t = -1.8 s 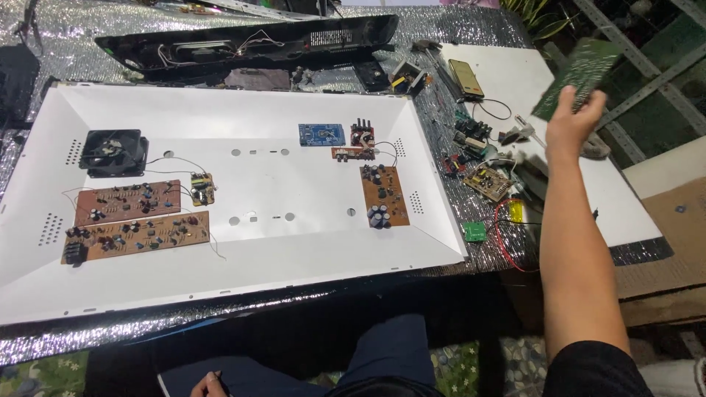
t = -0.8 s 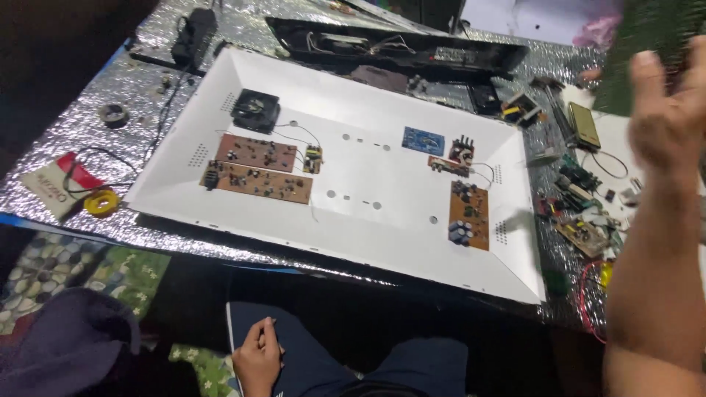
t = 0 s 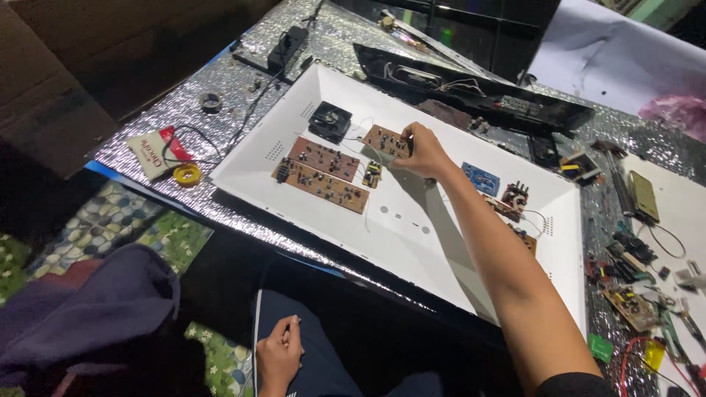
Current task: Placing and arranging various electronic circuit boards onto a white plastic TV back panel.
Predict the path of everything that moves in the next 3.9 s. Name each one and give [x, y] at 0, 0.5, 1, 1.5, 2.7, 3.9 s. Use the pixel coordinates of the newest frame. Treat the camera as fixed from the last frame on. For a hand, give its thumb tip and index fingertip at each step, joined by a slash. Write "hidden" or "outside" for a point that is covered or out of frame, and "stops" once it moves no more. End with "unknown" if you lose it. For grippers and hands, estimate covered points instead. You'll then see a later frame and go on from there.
brown circuit board with green underside: [392, 144] [382, 151] stops
right hand: [390, 162]/[403, 141] [384, 162]/[387, 145] [377, 140]/[382, 128] [360, 127]/[355, 128] [368, 114]/[368, 119] [369, 116]/[368, 119]

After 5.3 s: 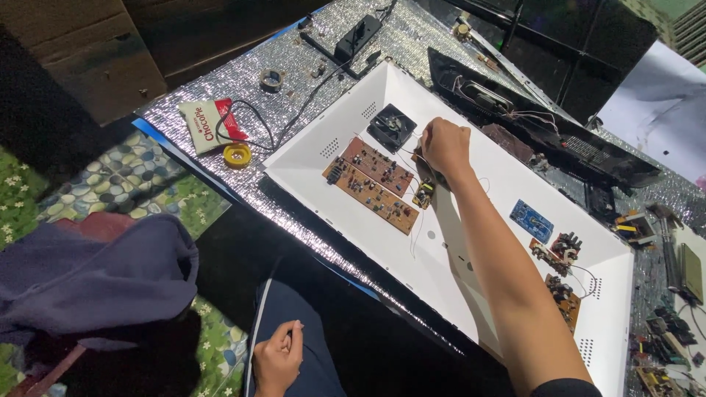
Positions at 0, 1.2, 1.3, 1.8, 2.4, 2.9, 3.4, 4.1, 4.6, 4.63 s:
right hand: [427, 131]/[427, 138] [418, 132]/[417, 137] [415, 132]/[414, 138] [421, 132]/[419, 131] [416, 134]/[421, 130] [428, 129]/[426, 131] [423, 146]/[422, 133] [417, 139]/[416, 139] [433, 132]/[432, 129] [434, 132]/[434, 129]

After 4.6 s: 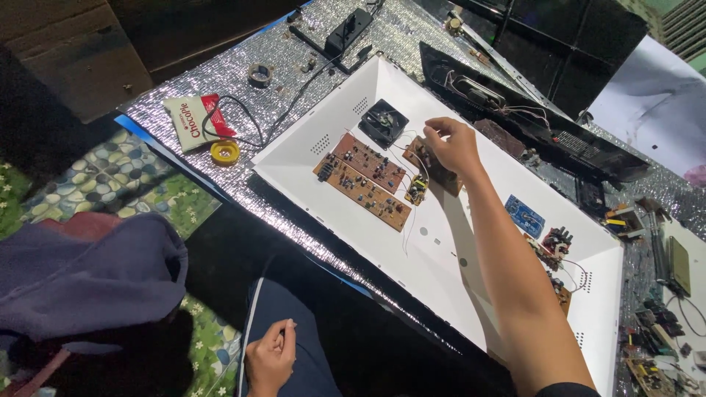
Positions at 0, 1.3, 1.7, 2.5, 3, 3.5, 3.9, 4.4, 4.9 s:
right hand: [427, 127]/[426, 124] [483, 206]/[483, 193] [494, 208]/[493, 198] [470, 204]/[473, 188] [486, 198]/[477, 185] [485, 196]/[479, 194] [489, 201]/[487, 202] [502, 212]/[516, 224] [505, 200]/[510, 211]

